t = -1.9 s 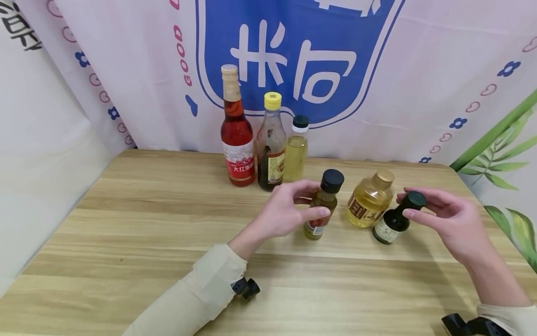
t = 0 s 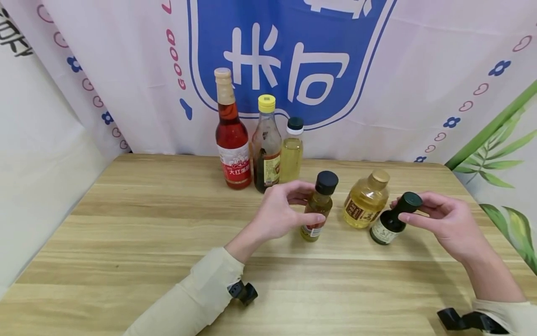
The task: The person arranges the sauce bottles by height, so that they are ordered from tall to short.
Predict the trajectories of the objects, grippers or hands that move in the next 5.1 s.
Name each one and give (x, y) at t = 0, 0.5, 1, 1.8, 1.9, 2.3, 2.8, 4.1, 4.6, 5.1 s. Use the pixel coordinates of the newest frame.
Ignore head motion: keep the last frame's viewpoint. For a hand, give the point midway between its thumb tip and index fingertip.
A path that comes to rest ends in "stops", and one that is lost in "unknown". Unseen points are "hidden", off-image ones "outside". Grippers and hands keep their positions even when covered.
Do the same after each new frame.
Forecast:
small oil bottle with black cap and red label: (318, 207) (314, 196) (317, 173) (320, 163) stops
left hand: (314, 203) (311, 189) (313, 166) (316, 157) (316, 157) (313, 158) (311, 159) (313, 157) (349, 174) (361, 184)

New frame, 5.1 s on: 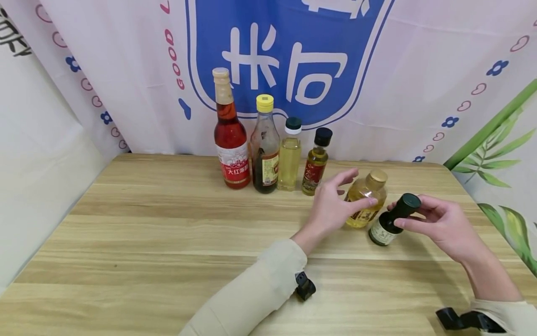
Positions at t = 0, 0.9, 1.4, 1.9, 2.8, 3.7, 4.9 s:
squat yellow oil bottle with gold cap: (365, 200) (365, 200) (366, 200) (365, 200) (351, 183) (348, 171) (348, 172)
left hand: (359, 183) (359, 192) (359, 192) (359, 193) (345, 178) (339, 169) (338, 170)

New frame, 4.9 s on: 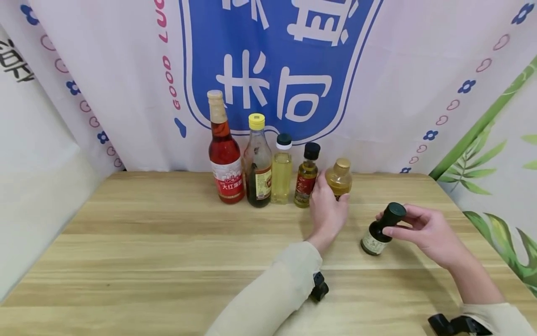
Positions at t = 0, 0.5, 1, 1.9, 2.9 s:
small dark bottle with green cap: (381, 231) (381, 231) (381, 231) (377, 212) (365, 191)
right hand: (375, 222) (376, 222) (376, 223) (372, 202) (360, 181)

